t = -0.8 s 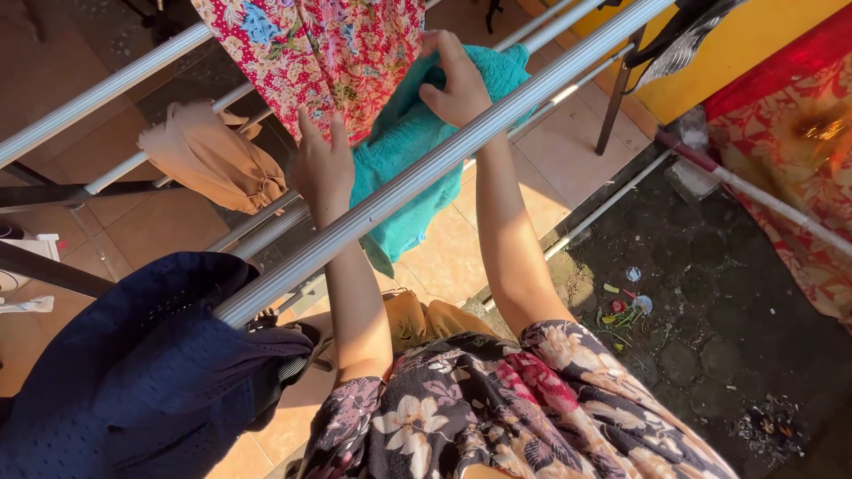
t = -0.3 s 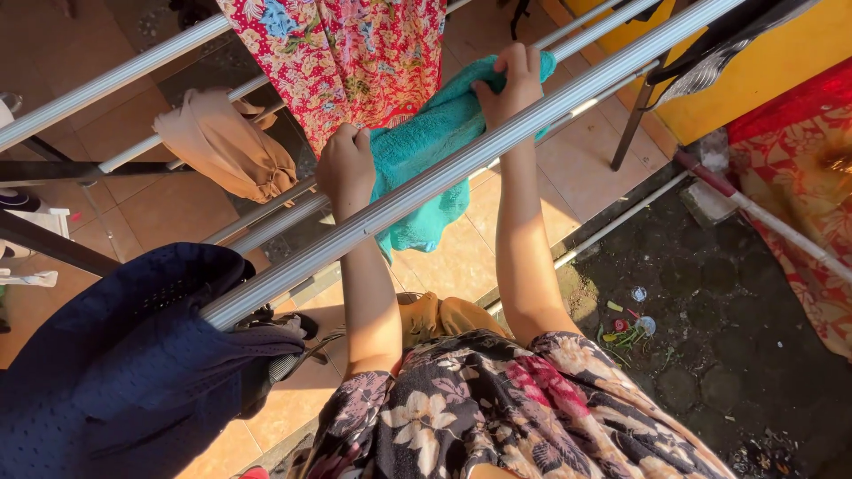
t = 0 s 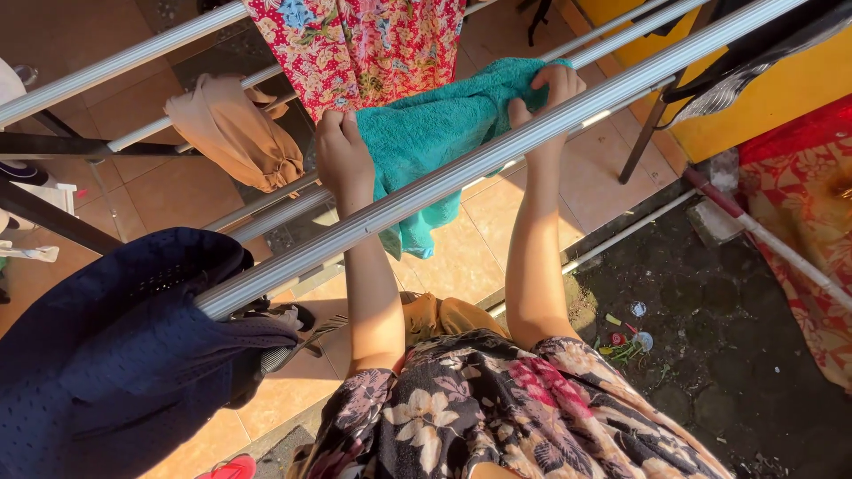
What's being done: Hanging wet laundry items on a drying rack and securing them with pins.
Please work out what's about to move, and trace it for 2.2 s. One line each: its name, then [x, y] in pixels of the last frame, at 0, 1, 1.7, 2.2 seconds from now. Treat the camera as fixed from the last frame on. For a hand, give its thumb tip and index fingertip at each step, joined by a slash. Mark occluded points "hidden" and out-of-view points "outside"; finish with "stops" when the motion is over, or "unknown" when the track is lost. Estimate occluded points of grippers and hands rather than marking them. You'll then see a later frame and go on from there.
teal towel: [439, 136] [430, 162] [451, 152] [444, 165]
left hand: [351, 116]/[350, 130] [356, 137]/[332, 148] [355, 134]/[343, 146] [369, 137]/[356, 143]
right hand: [516, 101]/[535, 90] [515, 73]/[551, 57] [581, 54]/[588, 59] [465, 86]/[474, 83]

